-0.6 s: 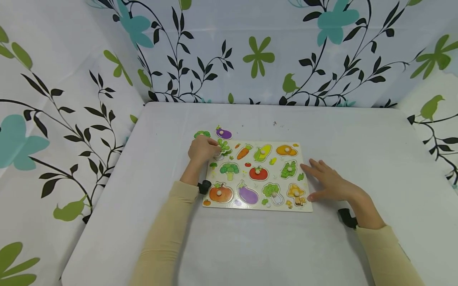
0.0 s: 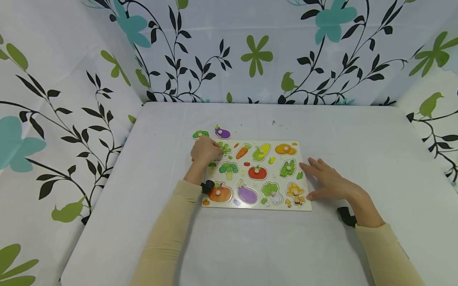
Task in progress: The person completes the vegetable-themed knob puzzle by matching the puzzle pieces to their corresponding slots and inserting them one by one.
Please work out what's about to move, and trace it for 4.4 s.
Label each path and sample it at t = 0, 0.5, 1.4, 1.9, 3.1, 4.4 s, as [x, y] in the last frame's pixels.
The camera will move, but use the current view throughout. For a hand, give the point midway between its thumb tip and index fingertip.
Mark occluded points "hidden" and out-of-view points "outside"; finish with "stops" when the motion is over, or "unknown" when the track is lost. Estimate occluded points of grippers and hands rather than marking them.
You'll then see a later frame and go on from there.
orange carrot puzzle piece: hidden hidden hidden [201, 152] [213, 141] [242, 151]
left hand: [216, 151] [216, 151] [207, 143] [195, 153] [208, 144] [239, 152]

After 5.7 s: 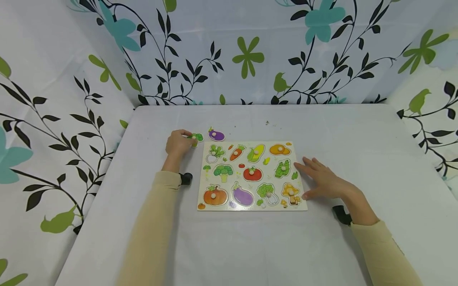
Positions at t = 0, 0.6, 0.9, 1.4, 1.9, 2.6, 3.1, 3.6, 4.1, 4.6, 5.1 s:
green broccoli puzzle piece: [195, 138] [196, 139] [195, 139] [216, 156] [223, 171] stops
left hand: [190, 138] [190, 139] [189, 137] [210, 155] [219, 170] [219, 171] [219, 172] [209, 136] [210, 134] [211, 134] [212, 142]

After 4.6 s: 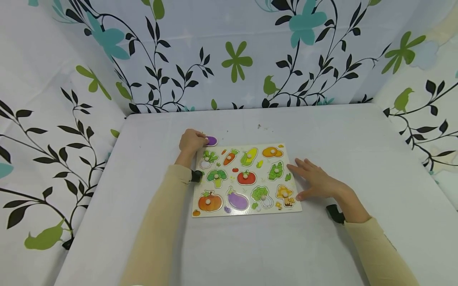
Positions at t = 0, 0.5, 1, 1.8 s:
purple eggplant puzzle piece: [209, 141] [211, 147] [231, 180] [239, 198]
left hand: [203, 139] [204, 146] [225, 180] [231, 198]

